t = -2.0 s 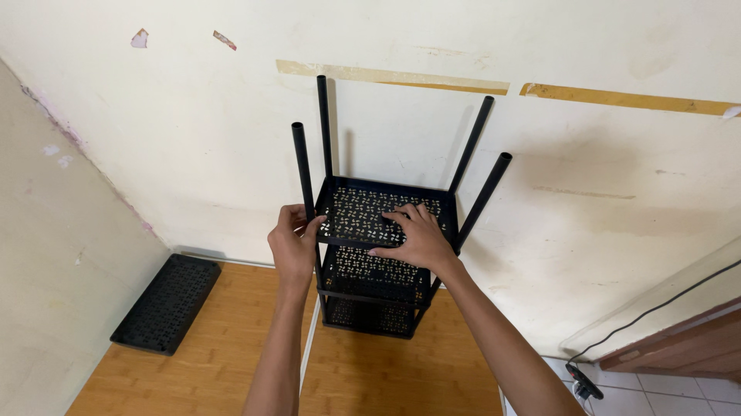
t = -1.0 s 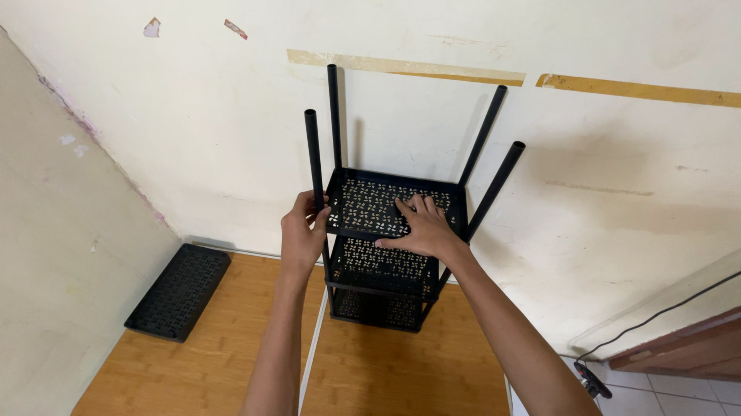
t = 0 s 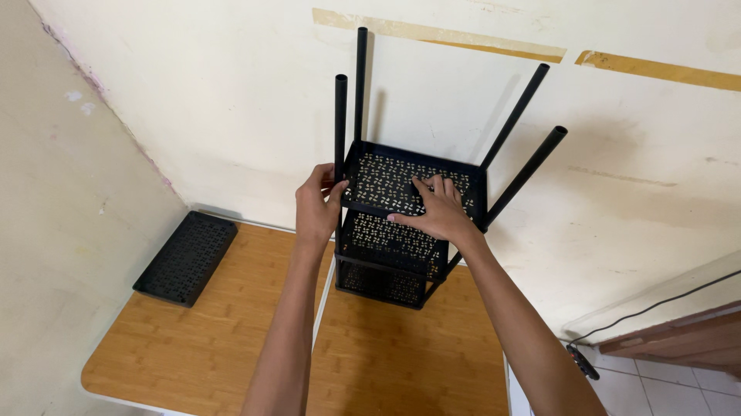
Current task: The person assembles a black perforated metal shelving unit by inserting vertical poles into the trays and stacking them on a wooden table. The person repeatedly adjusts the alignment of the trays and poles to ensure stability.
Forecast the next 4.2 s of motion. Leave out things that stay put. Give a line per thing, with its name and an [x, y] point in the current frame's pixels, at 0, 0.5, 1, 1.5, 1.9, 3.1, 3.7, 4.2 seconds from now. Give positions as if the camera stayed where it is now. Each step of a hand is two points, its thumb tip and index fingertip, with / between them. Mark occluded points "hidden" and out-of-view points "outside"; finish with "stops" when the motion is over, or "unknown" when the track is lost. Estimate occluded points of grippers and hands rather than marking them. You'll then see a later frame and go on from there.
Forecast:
right hand: [388, 226]/[417, 182] [386, 225]/[412, 183] [381, 228]/[409, 185] [386, 226]/[399, 189] [391, 227]/[400, 191] [390, 229]/[406, 186] [394, 226]/[396, 203] [401, 225]/[404, 209]

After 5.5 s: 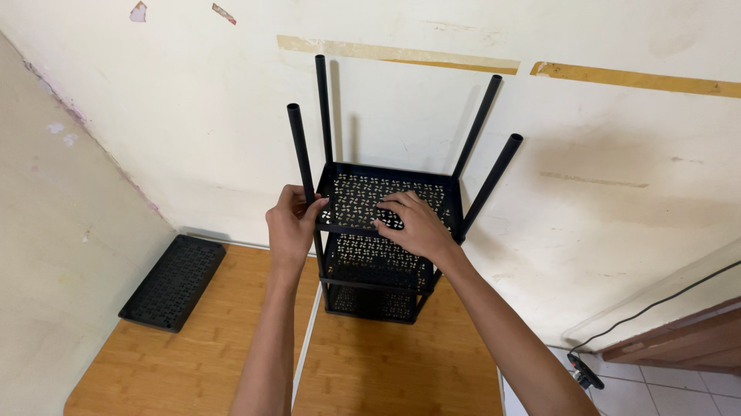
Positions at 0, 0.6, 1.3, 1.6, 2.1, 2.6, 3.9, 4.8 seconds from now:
black pole: [302, 156] [304, 156] [306, 154] [308, 154] [309, 153] [306, 155] [312, 159] [262, 152]
left hand: [322, 200]/[314, 196] [321, 197]/[317, 191] [318, 199]/[314, 184] [322, 198]/[317, 180] [321, 201]/[318, 188] [321, 203]/[314, 198] [320, 207]/[318, 192] [283, 209]/[267, 194]
right hand: [375, 225]/[383, 208] [375, 223]/[382, 208] [377, 223]/[383, 207] [378, 222]/[384, 205] [378, 223]/[384, 206] [378, 223]/[384, 207] [377, 225]/[383, 207] [321, 202]/[314, 179]

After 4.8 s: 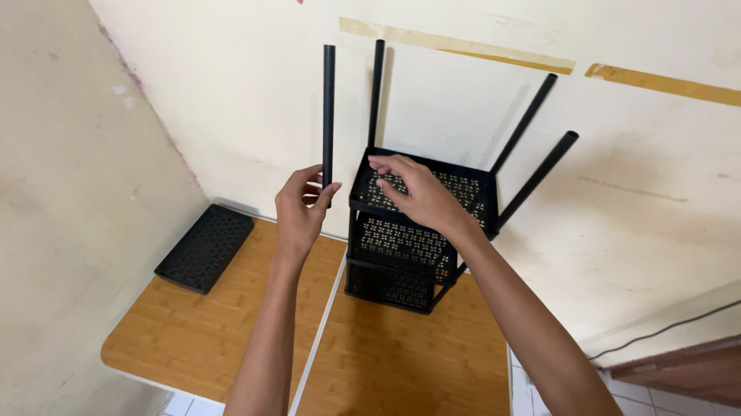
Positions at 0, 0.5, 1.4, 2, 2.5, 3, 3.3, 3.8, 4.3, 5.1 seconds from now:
black pole: [328, 127] [219, 158] [175, 207] [211, 226] [219, 233] [201, 218] hidden hidden hidden hidden
black pole: [375, 95] [375, 95] [375, 95] [375, 95] [375, 95] [375, 95] [375, 95] [375, 95] [375, 95] [334, 100]
black perforated shelving unit: [410, 220] [410, 220] [410, 220] [410, 220] [410, 220] [410, 220] [410, 220] [410, 220] [410, 220] [387, 210]
left hand: [339, 184]/[326, 168] [221, 222]/[207, 204] [166, 236]/[157, 229] [199, 249]/[193, 244] [209, 251]/[207, 250] [195, 232]/[193, 229] [189, 204]/[186, 198] [233, 161]/[232, 154] [318, 150]/[318, 126] [322, 132]/[317, 117]
right hand: [377, 182]/[371, 160] [238, 160]/[238, 109] [200, 187]/[197, 170] [227, 223]/[232, 202] [234, 236]/[232, 217] [220, 224]/[214, 203] [206, 207]/[198, 181] [222, 162]/[214, 142] [339, 145]/[334, 124] [357, 168]/[357, 140]

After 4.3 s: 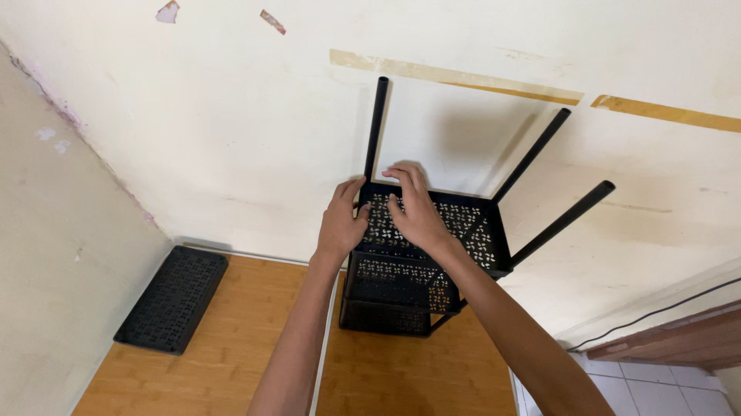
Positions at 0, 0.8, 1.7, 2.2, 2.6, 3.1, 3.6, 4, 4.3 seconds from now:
black pole: [375, 129] [362, 135] [363, 147] [364, 146] [366, 146] [363, 147] stops
black perforated shelving unit: [415, 252] [416, 252] [411, 265] [413, 264] [413, 265] [405, 272] [406, 271] stops
left hand: [365, 204]/[364, 174] [375, 184]/[367, 166] [372, 189]/[368, 174] stops
right hand: [392, 198]/[386, 173] [408, 220]/[404, 186] [397, 226]/[400, 189] [392, 229]/[399, 188] [389, 228]/[400, 188] [395, 236]/[404, 197] stops

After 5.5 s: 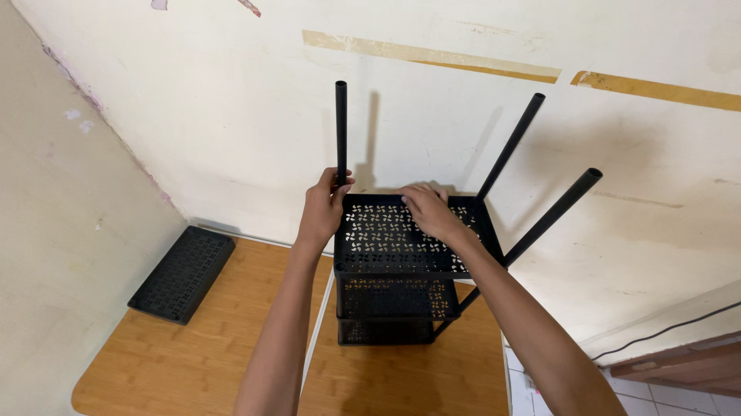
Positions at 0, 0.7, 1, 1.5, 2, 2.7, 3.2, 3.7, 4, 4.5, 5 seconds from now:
right hand: [404, 200]/[396, 197] [391, 223]/[386, 190] [391, 221]/[386, 189] [392, 220]/[387, 189] [388, 222]/[379, 187] [389, 219]/[382, 183] [389, 219]/[382, 183] [390, 219]/[383, 183] [390, 219]/[382, 183] [391, 219]/[384, 183] [394, 217]/[389, 185]

